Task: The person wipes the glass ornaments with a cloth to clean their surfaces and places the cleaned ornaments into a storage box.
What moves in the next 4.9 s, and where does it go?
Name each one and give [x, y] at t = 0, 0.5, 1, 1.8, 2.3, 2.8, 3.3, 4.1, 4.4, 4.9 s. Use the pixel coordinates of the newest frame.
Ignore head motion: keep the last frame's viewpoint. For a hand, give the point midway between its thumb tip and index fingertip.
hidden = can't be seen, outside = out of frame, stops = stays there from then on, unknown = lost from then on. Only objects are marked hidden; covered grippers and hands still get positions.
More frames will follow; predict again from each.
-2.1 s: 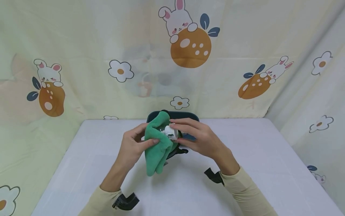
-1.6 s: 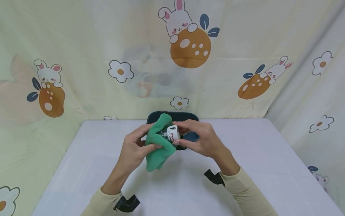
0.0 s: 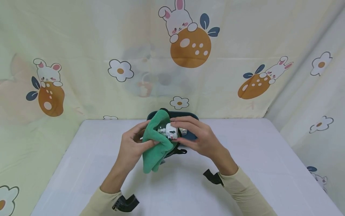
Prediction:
small glass snow globe with white base: [168, 131] [168, 131] [168, 131] [169, 132] [170, 129] [169, 126] [166, 124] [174, 126] [169, 129] [171, 130]
right hand: [179, 133] [179, 133] [179, 130] [179, 131] [179, 128] [180, 124] [174, 129] [180, 128] [179, 132] [177, 132]

